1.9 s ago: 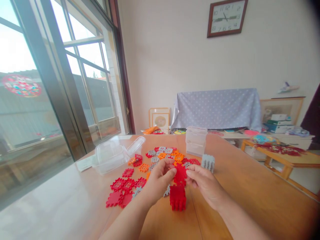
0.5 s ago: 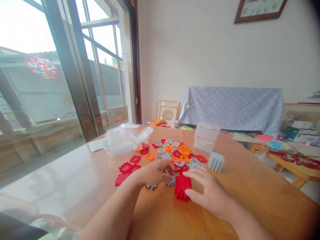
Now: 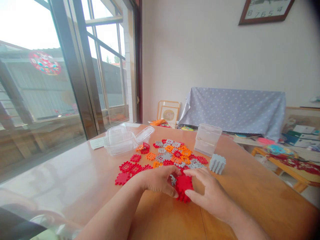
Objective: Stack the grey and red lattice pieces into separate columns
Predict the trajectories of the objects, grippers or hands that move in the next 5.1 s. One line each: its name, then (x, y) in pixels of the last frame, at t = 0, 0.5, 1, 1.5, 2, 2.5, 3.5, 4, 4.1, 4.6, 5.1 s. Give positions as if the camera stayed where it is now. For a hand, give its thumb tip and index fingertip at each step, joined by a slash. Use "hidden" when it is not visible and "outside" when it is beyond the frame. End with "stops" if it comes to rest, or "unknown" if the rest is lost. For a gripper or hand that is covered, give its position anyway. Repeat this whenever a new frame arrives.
solid red square tile: (122, 179) (122, 179) (122, 179) (122, 179) hidden hidden (148, 166) (157, 157) (159, 155) (185, 163) (188, 175)
left hand: (177, 200)/(181, 180) (178, 200)/(180, 179) (174, 195)/(179, 180) (161, 159)/(162, 156) (130, 174)/(133, 166) (133, 183)/(133, 184) (146, 174)/(146, 173) unknown
right hand: (191, 190)/(185, 175) (191, 192)/(186, 175) (198, 174)/(198, 183) (196, 172)/(197, 180) (196, 174)/(197, 182) (194, 175)/(194, 181) (193, 173)/(194, 181) (193, 172)/(195, 180) (193, 171)/(195, 179) (195, 174)/(197, 154) (193, 185)/(192, 170)

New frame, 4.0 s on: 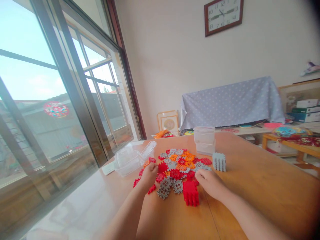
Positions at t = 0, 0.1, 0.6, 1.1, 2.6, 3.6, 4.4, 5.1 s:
solid red square tile: (163, 168) (164, 166) (185, 169) (190, 179) (190, 187) (190, 187) hidden hidden
solid red square tile: (151, 189) (151, 189) hidden hidden (156, 182) (192, 171) (191, 183) (190, 184)
right hand: (197, 175)/(200, 182) (197, 175)/(200, 182) (195, 176)/(193, 158) (195, 187)/(192, 173) (196, 174)/(195, 173) (197, 180)/(193, 165) (197, 194)/(188, 174) (197, 194)/(190, 178)

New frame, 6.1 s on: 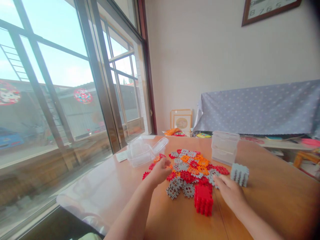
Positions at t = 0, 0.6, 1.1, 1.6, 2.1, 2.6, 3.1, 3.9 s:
grey lattice piece: (175, 185) (173, 173) (160, 159) hidden hidden hidden hidden hidden
left hand: (174, 172)/(172, 163) (175, 182)/(176, 172) (162, 163)/(163, 158) (183, 176)/(180, 158) (171, 169)/(171, 168) (162, 159)/(163, 157) (173, 168)/(175, 170) (188, 179)/(191, 168)

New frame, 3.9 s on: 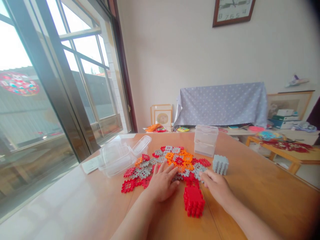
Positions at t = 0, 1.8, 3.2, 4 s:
left hand: (177, 183)/(179, 168) (163, 178)/(158, 172) (167, 183)/(159, 172) (166, 184)/(158, 171)
right hand: (201, 173)/(203, 183) (171, 160)/(171, 161) (155, 160)/(153, 156) (157, 160)/(155, 158)

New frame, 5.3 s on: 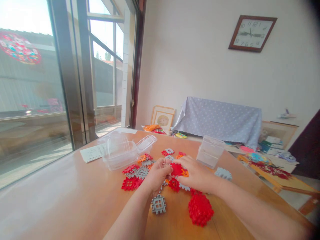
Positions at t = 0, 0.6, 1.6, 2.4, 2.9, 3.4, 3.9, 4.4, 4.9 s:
solid red square tile: (177, 169) (202, 200) (203, 204) stops
red lattice piece: hidden hidden hidden (175, 182) (160, 163) (157, 167) (155, 163) hidden hidden
left hand: (174, 169)/(171, 164) (185, 187)/(184, 182) (188, 188)/(185, 188) (175, 192)/(176, 177) (157, 170)/(158, 158) (154, 168)/(154, 156) (155, 165)/(156, 158) (170, 181)/(168, 169) (160, 173)/(162, 173)
right hand: (181, 177)/(173, 164) (214, 210)/(201, 188) (214, 202)/(206, 185) (200, 172)/(196, 171) (179, 171)/(174, 161) (175, 178)/(166, 167) (162, 160)/(161, 150) (177, 181)/(169, 165) (175, 163)/(173, 162)

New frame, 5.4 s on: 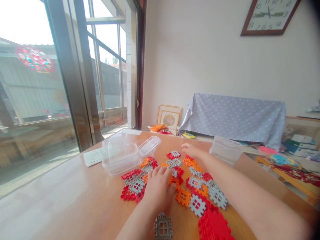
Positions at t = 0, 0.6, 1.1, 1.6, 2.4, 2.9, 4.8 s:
left hand: (172, 185)/(174, 172) (174, 193)/(176, 179) (173, 193)/(175, 181) (174, 193)/(174, 181) (181, 201)/(177, 187) (174, 189)/(176, 183) (177, 196)/(178, 182)
right hand: (182, 151)/(180, 147) (172, 149)/(172, 148) (179, 151)/(180, 151) unknown

